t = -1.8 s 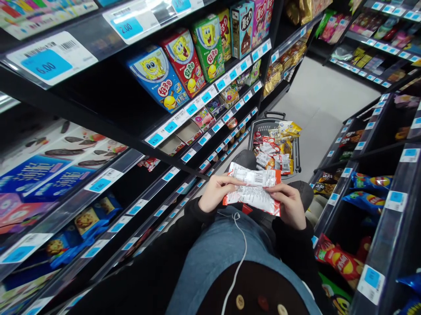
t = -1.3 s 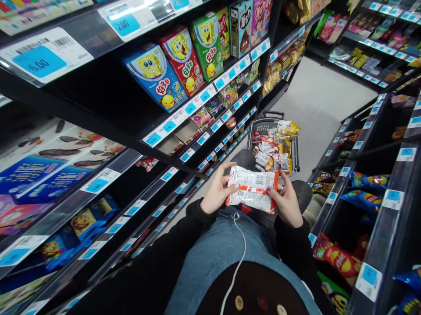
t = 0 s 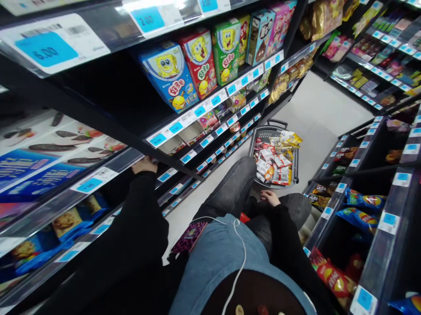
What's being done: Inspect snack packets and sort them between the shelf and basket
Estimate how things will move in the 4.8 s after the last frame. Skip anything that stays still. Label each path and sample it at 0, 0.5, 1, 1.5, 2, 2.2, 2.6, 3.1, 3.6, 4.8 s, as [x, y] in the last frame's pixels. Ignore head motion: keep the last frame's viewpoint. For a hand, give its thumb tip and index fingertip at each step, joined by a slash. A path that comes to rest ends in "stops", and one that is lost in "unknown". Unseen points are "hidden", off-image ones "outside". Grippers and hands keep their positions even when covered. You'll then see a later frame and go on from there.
red and white snack packet: hidden hidden hidden [144, 175] [242, 201] [264, 203] [274, 214] [280, 213] [277, 218] [278, 210]
left hand: [161, 161]/[152, 160] [143, 160]/[146, 159] unknown
right hand: [265, 188]/[264, 189] [265, 193]/[264, 192] [266, 196]/[265, 195] [264, 197]/[263, 196] [257, 206]/[265, 185] [280, 220]/[293, 197] [284, 229]/[289, 216] [294, 221]/[291, 220] [298, 222]/[296, 227] [301, 217]/[298, 211]

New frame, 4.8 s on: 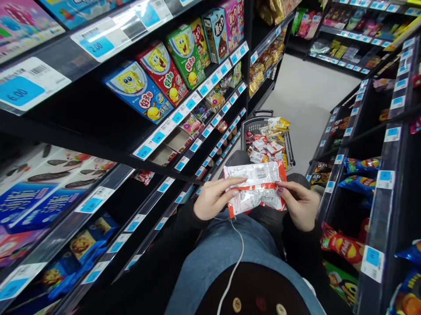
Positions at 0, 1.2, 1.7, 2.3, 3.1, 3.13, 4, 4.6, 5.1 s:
red and white snack packet: [255, 187] [250, 189] [253, 190] [260, 196] [257, 205] [256, 205] [258, 204] [259, 197] [252, 199]
left hand: [238, 191]/[246, 181] [236, 187]/[237, 188] [240, 190]/[240, 191] [246, 191]/[247, 189] [250, 198]/[241, 203] [250, 197]/[241, 202] [241, 200]/[243, 193] [244, 186]/[232, 176] [239, 188]/[238, 197]
right hand: [279, 189]/[276, 184] [269, 190]/[267, 180] [271, 182]/[270, 188] [282, 201]/[279, 203] [273, 204]/[284, 217] [273, 203]/[285, 216] [278, 190]/[279, 201] [284, 193]/[286, 202] [268, 189]/[272, 198]

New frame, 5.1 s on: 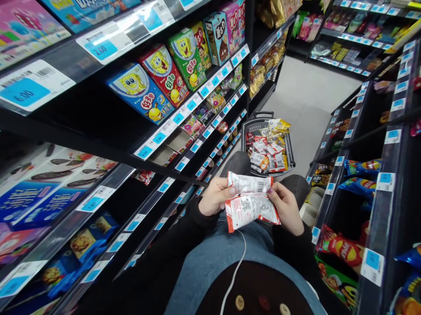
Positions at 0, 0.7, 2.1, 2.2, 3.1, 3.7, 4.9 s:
red and white snack packet: [251, 199] [252, 197] [254, 202] [253, 202] [256, 193] [257, 196] [254, 196]
left hand: [237, 188]/[237, 197] [251, 193]/[246, 188] [239, 182]/[240, 171] [237, 181]/[235, 167] [245, 193]/[242, 194] [246, 197]/[254, 195] [246, 193]/[241, 181]
right hand: [267, 189]/[271, 199] [266, 196]/[275, 200] [283, 192]/[277, 180] [286, 197]/[280, 177] [272, 197]/[268, 197] [270, 198]/[268, 198] [265, 197]/[263, 189]

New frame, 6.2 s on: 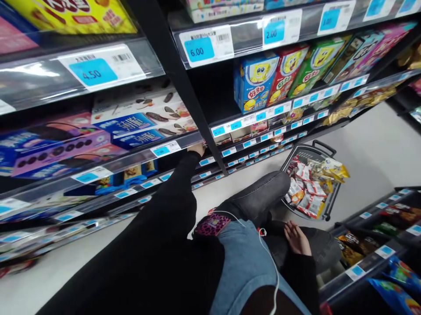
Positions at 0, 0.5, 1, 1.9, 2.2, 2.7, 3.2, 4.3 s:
red and white snack packet: hidden hidden hidden [306, 236] [314, 250] [285, 215] [259, 201] [258, 203]
right hand: [296, 223]/[293, 223] [296, 224]/[294, 222] [289, 222]/[285, 219] [314, 253]/[327, 238] [319, 273]/[332, 263] [301, 233]/[301, 220] [266, 207]/[266, 202] [268, 207]/[267, 206]

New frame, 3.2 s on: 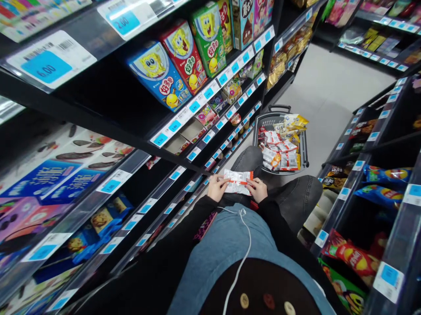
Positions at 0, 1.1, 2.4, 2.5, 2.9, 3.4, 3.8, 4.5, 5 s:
red and white snack packet: [237, 182] [238, 185] [239, 183] [240, 184] [242, 181] [260, 184] [264, 182] [268, 201] [275, 199]
left hand: [227, 182]/[229, 180] [230, 181]/[230, 181] [231, 178]/[228, 182] [232, 178]/[226, 182] [232, 174]/[228, 180] [236, 175]/[235, 177] [240, 183]/[235, 174] [244, 184]/[242, 183] [259, 201]/[261, 179]
right hand: [246, 184]/[245, 180] [248, 183]/[248, 183] [249, 182]/[250, 184] [249, 180]/[250, 184] [254, 178]/[253, 180] [284, 193]/[279, 193] [287, 197]/[287, 191] [300, 216]/[297, 220] [315, 210]/[308, 190]

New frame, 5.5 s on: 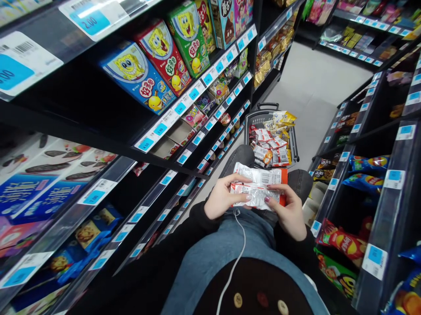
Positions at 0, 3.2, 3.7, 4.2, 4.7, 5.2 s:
red and white snack packet: hidden hidden [176, 200] [255, 176] [261, 171] [260, 171]
right hand: [266, 198]/[268, 188] [272, 181]/[272, 180] [256, 189]/[254, 185] [260, 183]/[274, 164] [268, 177]/[269, 170] [267, 178]/[268, 173]

